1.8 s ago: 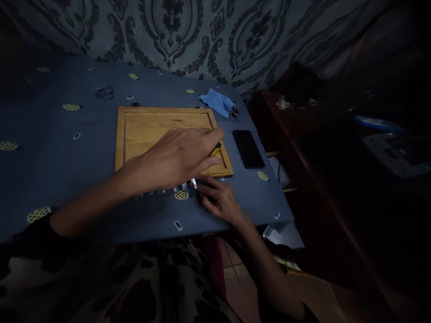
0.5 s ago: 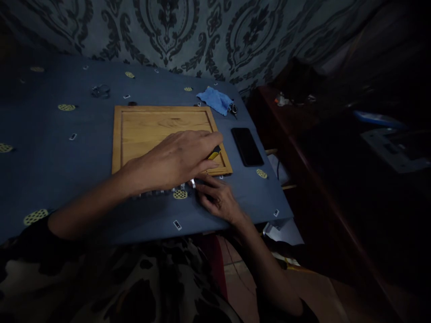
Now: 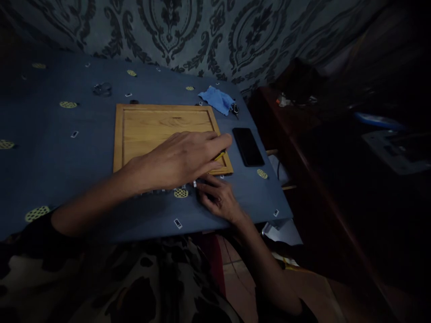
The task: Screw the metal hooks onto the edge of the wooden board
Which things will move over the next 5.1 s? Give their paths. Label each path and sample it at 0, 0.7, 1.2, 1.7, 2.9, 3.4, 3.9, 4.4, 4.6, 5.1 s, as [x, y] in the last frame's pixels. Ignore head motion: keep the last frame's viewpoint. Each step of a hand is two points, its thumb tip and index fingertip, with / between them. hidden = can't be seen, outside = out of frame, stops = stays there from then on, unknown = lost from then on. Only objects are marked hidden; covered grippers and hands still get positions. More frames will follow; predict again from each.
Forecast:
yellow and black screwdriver: [218, 157] [217, 154] [211, 158] [210, 156] [211, 158] [204, 154] [207, 159] [209, 157] [208, 159] [208, 162]
left hand: [214, 160]/[218, 158] [216, 158]/[219, 153] [214, 160]/[222, 160] [211, 157]/[220, 155] [212, 163]/[226, 158] [215, 158]/[211, 145] [209, 163]/[215, 157] stops

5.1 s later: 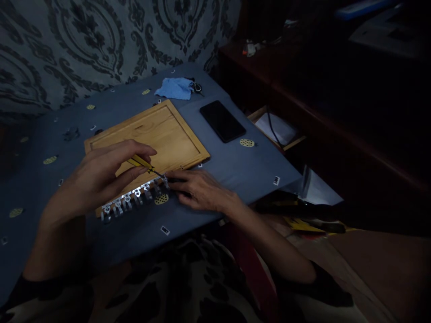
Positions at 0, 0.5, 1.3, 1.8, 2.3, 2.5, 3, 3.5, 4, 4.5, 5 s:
yellow and black screwdriver: [147, 166] [147, 165] [144, 159] [161, 176] [143, 161] [145, 160] [141, 166] [132, 159] [138, 159] [144, 159] [149, 158]
left hand: [146, 167]/[154, 155] [152, 166]/[153, 156] [156, 149]/[159, 154] [162, 134]/[164, 161] [157, 156]/[143, 151] [155, 157]/[146, 149] [144, 162]/[151, 154] [137, 159]/[144, 153] [138, 158]/[146, 158] [145, 160]/[151, 159] [152, 159]/[156, 151]

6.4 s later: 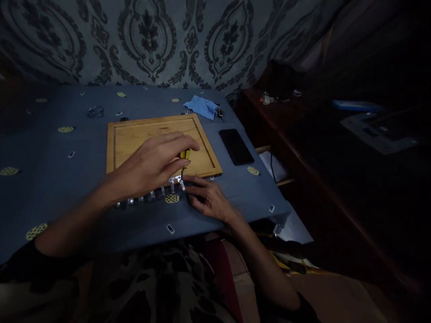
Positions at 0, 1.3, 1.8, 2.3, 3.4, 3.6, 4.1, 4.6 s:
left hand: [187, 157]/[198, 151] [196, 167]/[199, 155] [192, 161]/[197, 149] [187, 154]/[193, 145] [187, 152]/[194, 152] [185, 153]/[193, 155] [187, 156]/[195, 157] [193, 161]/[199, 159]

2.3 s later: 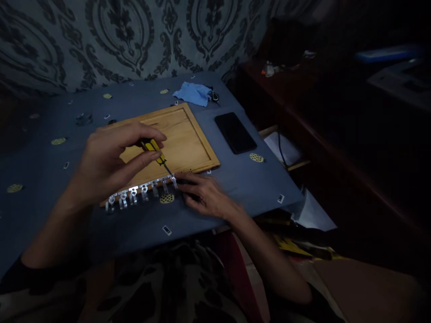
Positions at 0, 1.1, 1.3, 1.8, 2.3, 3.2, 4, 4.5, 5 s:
yellow and black screwdriver: [158, 155] [163, 150] [162, 151] [169, 152] [173, 157] [155, 144] hidden hidden hidden
left hand: [161, 154]/[166, 142] [162, 151]/[172, 150] [160, 153]/[170, 153] [166, 155]/[175, 155] [173, 160]/[181, 157] [153, 147]/[167, 149] [162, 156]/[173, 164] [166, 155]/[177, 152] [162, 160]/[176, 154]

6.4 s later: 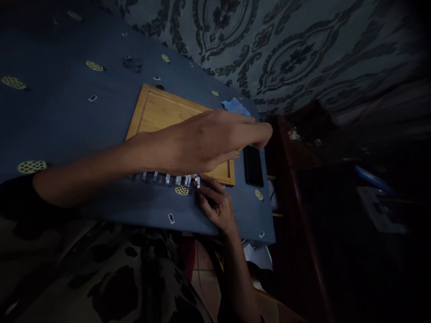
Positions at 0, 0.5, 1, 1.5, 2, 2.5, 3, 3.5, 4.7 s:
left hand: [237, 150]/[253, 153] [232, 158]/[241, 165] [230, 160]/[236, 167] [232, 165]/[237, 161] [226, 160]/[236, 164] unknown

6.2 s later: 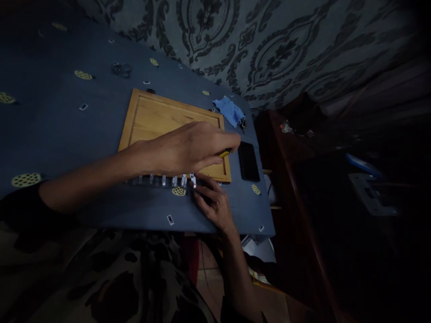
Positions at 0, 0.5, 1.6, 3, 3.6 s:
left hand: [217, 156]/[227, 156] [217, 161]/[228, 161] [224, 162]/[239, 159] unknown

